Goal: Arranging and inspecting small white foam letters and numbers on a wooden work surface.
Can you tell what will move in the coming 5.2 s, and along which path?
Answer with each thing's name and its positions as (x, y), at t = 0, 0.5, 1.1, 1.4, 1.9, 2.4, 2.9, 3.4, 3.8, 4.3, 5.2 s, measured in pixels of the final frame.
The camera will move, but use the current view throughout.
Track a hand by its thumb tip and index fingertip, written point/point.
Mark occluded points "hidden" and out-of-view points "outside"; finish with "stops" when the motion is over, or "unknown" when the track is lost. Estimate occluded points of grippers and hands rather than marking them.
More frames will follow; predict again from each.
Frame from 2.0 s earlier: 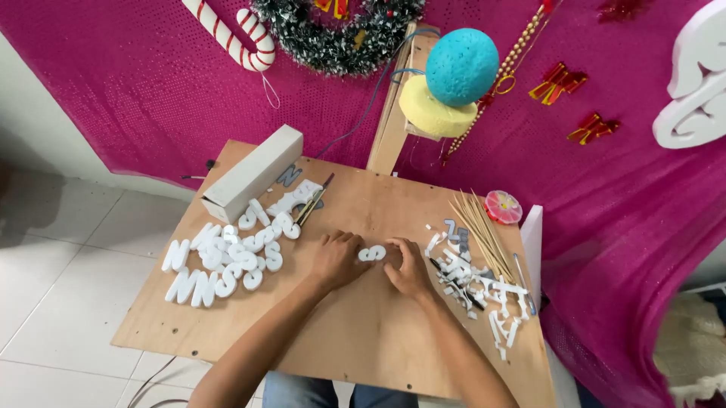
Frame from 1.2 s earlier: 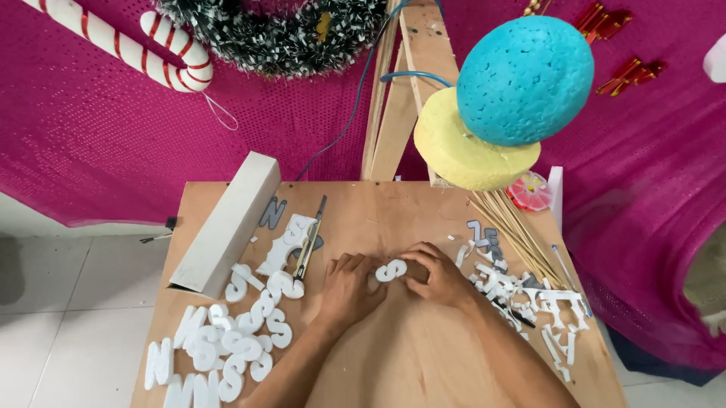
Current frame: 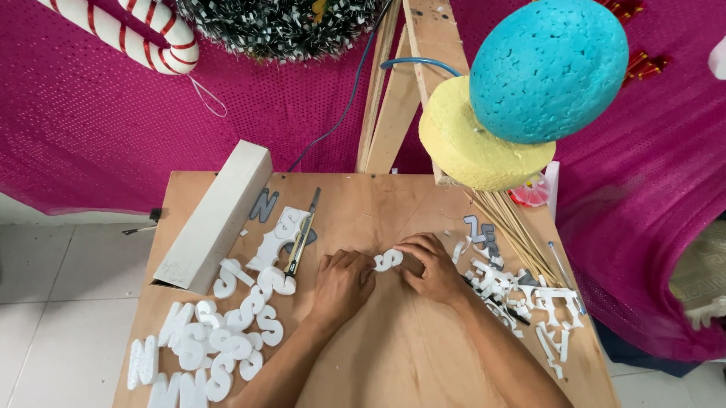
white foam letter S: (388, 261) (387, 260) (388, 260) (388, 259) (388, 258) (388, 258) (389, 257) (389, 256) (390, 256) (389, 264) (388, 276)
right hand: (403, 269)/(395, 249) (400, 268)/(394, 248) (397, 268)/(394, 249) (396, 268)/(394, 248) (397, 267)/(394, 248) (399, 267)/(395, 247) (399, 265)/(395, 246) (399, 265)/(397, 246) (401, 265)/(397, 246) (402, 275)/(396, 253) (390, 287)/(400, 273)

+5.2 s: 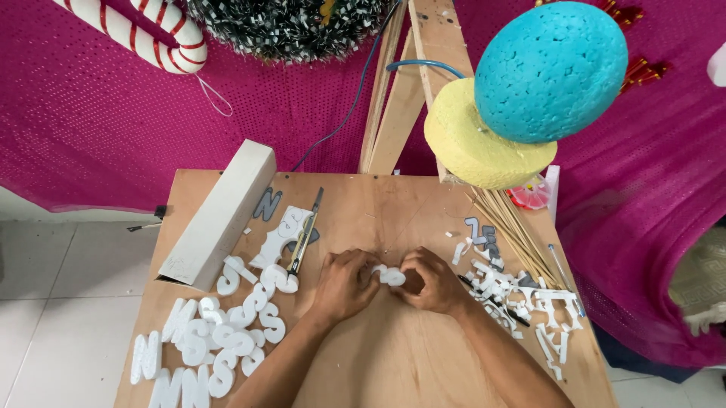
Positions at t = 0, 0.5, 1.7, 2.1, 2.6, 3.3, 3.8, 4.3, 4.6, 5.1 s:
white foam letter S: (389, 275) (384, 279) (377, 279) (368, 277) (359, 273) (373, 236) (378, 240) (379, 242) stops
left hand: (380, 275)/(378, 265) (373, 271)/(381, 262) (373, 269)/(377, 260) (367, 262)/(369, 256) (361, 263)/(348, 247) (369, 253)/(367, 235) (373, 259)/(373, 240) (375, 259)/(373, 244) stops
right hand: (391, 286)/(401, 272) (399, 280)/(396, 268) (430, 245)/(427, 261) (432, 248)/(437, 245) (432, 258)/(446, 236) (403, 236)/(399, 225) (393, 236)/(389, 227) (392, 241)/(389, 229) stops

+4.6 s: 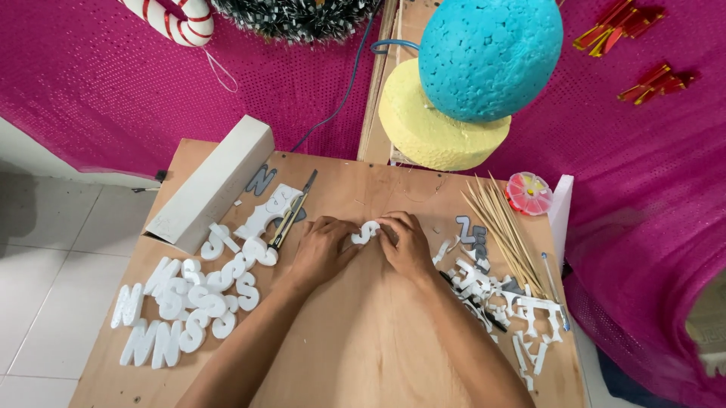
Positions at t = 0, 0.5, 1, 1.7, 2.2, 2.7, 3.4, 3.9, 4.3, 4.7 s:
white foam letter S: (365, 232) (365, 234) (366, 235) (366, 237) (365, 242) (365, 240) (365, 236) (364, 235) (365, 233) (353, 223)

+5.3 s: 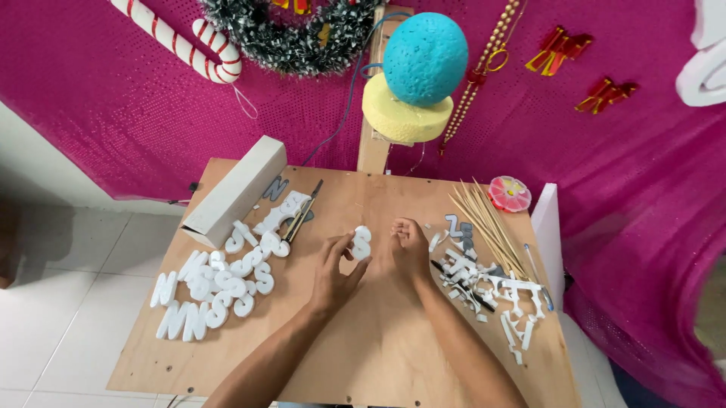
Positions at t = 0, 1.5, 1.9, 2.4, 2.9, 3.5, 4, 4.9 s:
white foam letter S: (361, 243) (387, 266) (377, 260) (373, 259) (380, 265) (382, 263) (386, 275) (385, 267)
left hand: (367, 257)/(350, 232) (390, 284)/(381, 254) (384, 278)/(371, 244) (383, 277)/(363, 245) (390, 287)/(373, 252) (380, 280)/(375, 248) (374, 273)/(376, 260) (378, 279)/(374, 266)
right hand: (394, 236)/(397, 222) (392, 267)/(388, 267) (406, 257)/(403, 257) (416, 266)/(413, 255) (389, 272)/(386, 263) (389, 271)/(389, 263) (395, 268)/(388, 261) (403, 261)/(400, 255)

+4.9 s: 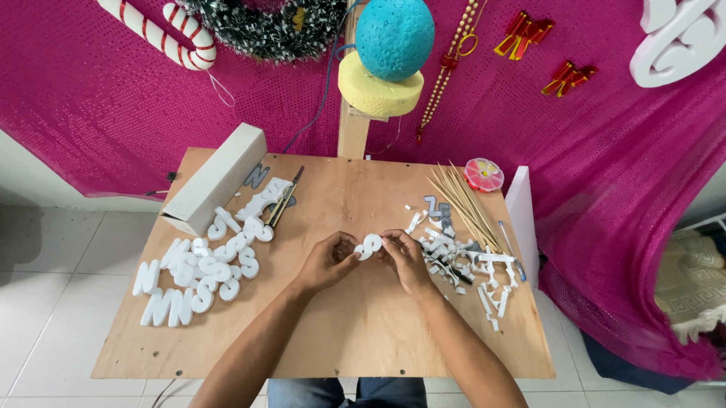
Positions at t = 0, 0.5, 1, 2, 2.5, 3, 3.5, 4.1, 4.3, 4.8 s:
white foam letter S: (368, 247) (368, 246) (310, 208) (345, 204) stops
left hand: (361, 258)/(357, 247) (363, 260)/(358, 243) (311, 223)/(303, 211) (341, 218)/(340, 204) stops
right hand: (384, 240)/(381, 236) (384, 239)/(382, 236) (380, 239)/(380, 235) (358, 203)/(354, 190) (356, 201)/(350, 191) stops

